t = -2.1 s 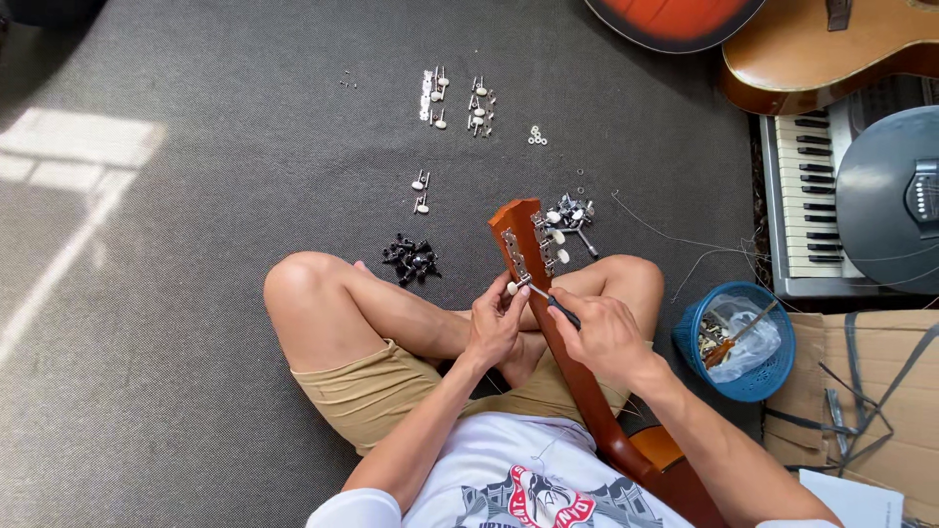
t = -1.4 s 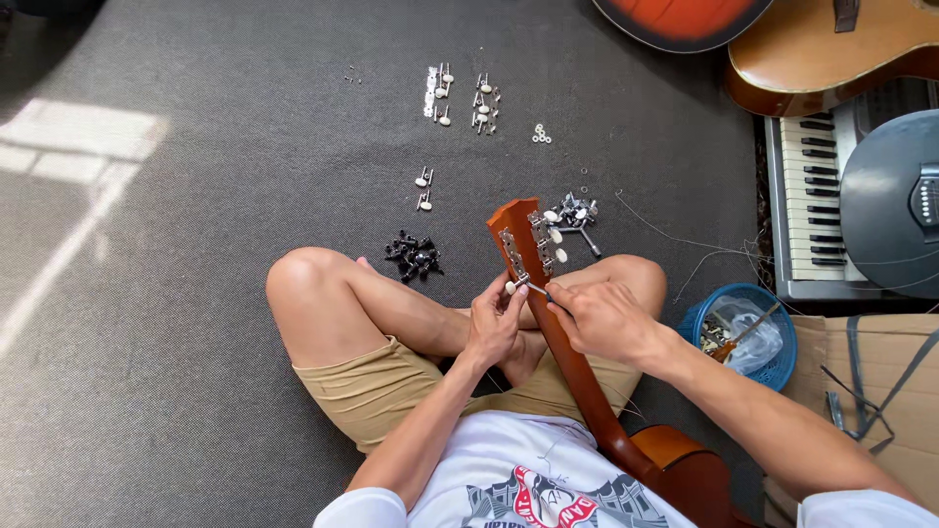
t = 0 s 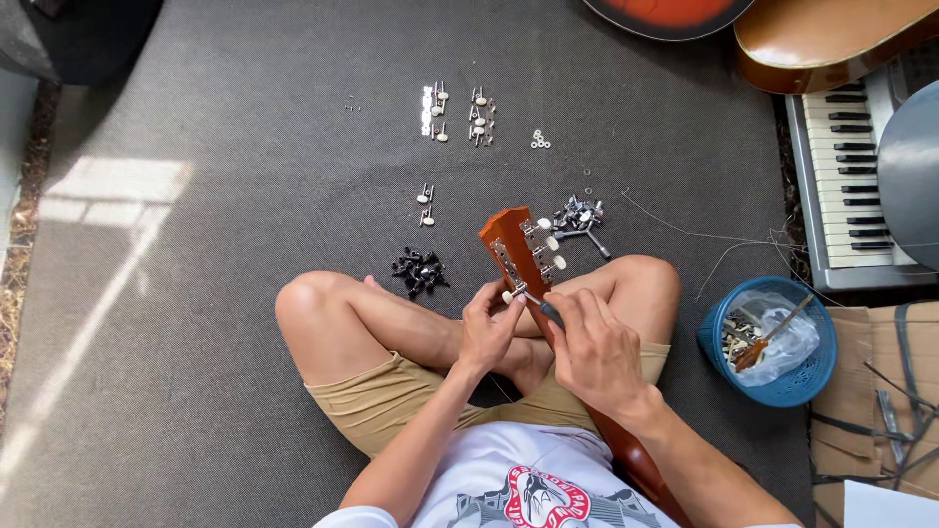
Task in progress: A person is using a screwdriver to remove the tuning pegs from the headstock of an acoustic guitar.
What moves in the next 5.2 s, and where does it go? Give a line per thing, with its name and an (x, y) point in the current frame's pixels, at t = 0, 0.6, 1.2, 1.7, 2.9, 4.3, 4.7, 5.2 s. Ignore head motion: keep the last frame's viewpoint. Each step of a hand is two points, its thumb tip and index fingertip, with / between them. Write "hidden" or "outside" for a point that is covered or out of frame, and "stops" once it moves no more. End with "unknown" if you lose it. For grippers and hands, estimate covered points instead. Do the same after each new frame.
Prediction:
right hand: (549, 321)/(546, 298) (556, 312)/(558, 307) (556, 320)/(554, 291) (558, 316)/(562, 300) stops

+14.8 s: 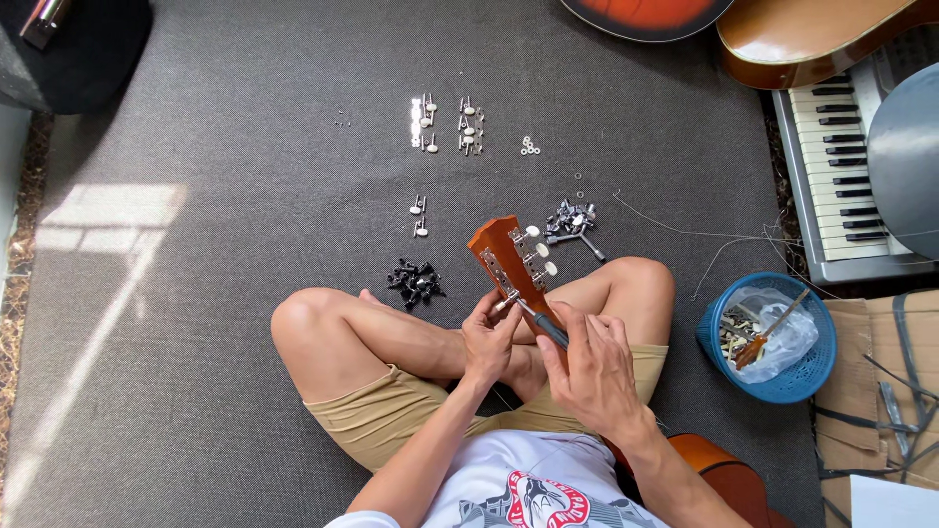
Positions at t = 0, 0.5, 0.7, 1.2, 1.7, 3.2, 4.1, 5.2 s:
dark-handled screwdriver: (541, 321) (537, 310) (546, 301) (533, 313) stops

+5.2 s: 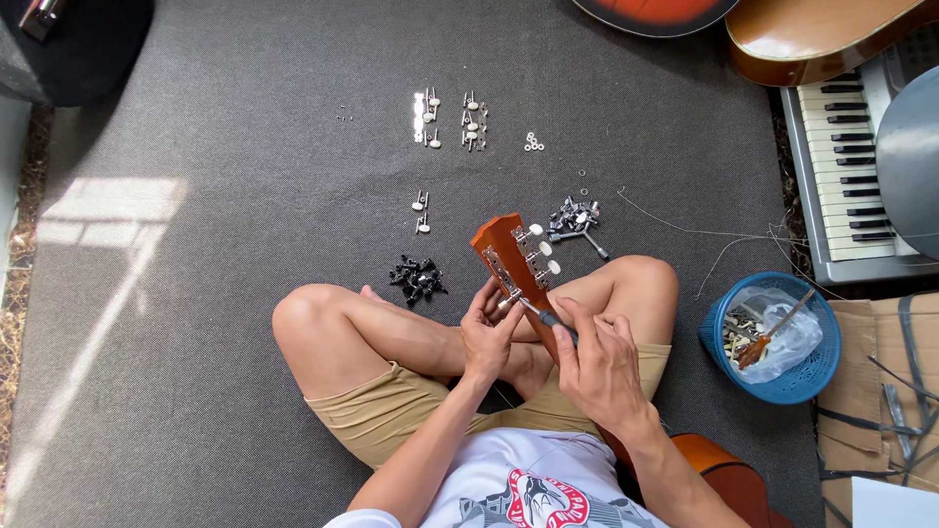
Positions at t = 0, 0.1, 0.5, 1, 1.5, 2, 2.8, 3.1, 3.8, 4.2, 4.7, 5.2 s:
dark-handled screwdriver: (544, 317) (547, 316) (547, 310) (544, 312) (544, 326) (553, 316) (596, 250) (609, 259) stops
metal tuning peg with white knob: (508, 301) (508, 301) (507, 299) (508, 299) (507, 299) (507, 301) (509, 298) (507, 298) (510, 299) (516, 302) (510, 305) (543, 338)
left hand: (523, 304)/(496, 273) (523, 304)/(496, 273) (523, 304)/(496, 273) (523, 303)/(495, 273) (524, 304)/(495, 273) (525, 303)/(495, 273) (528, 302)/(499, 273) (527, 301)/(500, 273) (524, 304)/(502, 273) (475, 296)/(488, 286) (494, 308)/(497, 302) (540, 339)/(540, 333)
right hand: (559, 327)/(556, 299) (557, 329)/(555, 298) (559, 330)/(556, 297) (555, 334)/(550, 300) (548, 333)/(553, 297) (580, 328)/(566, 312) (552, 263)/(551, 252) (553, 253)/(559, 228) (527, 303)/(523, 298) (530, 300)/(525, 301) (529, 301)/(527, 303) (562, 302)/(562, 303)

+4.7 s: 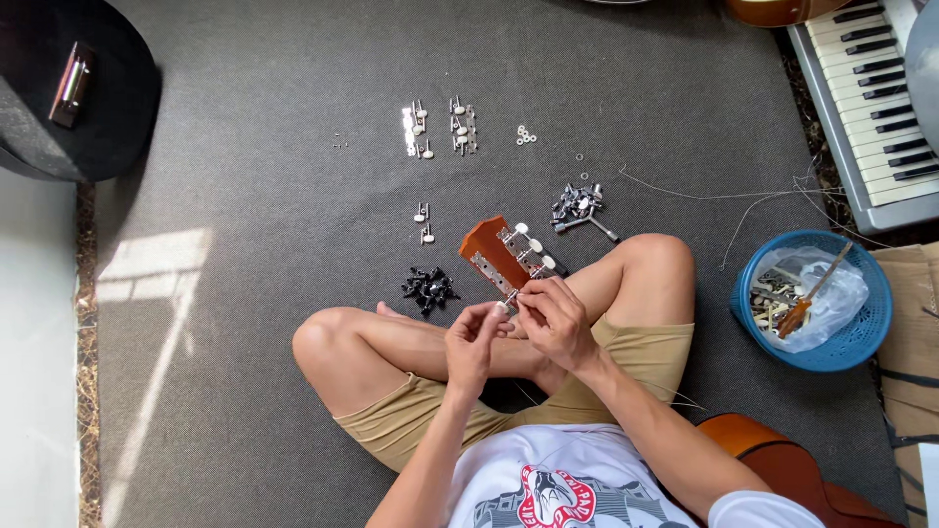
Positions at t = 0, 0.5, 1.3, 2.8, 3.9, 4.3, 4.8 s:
metal tuning peg with white knob: (505, 305) (545, 333) (416, 191) stops
left hand: (494, 309)/(498, 302) (542, 334)/(542, 328) (412, 188)/(413, 190) stops
right hand: (522, 299)/(520, 301) (553, 296)/(553, 297) (588, 231)/(591, 228) (420, 192)/(421, 192) (423, 186)/(422, 182) (430, 176)/(427, 179) (445, 169)/(444, 172)

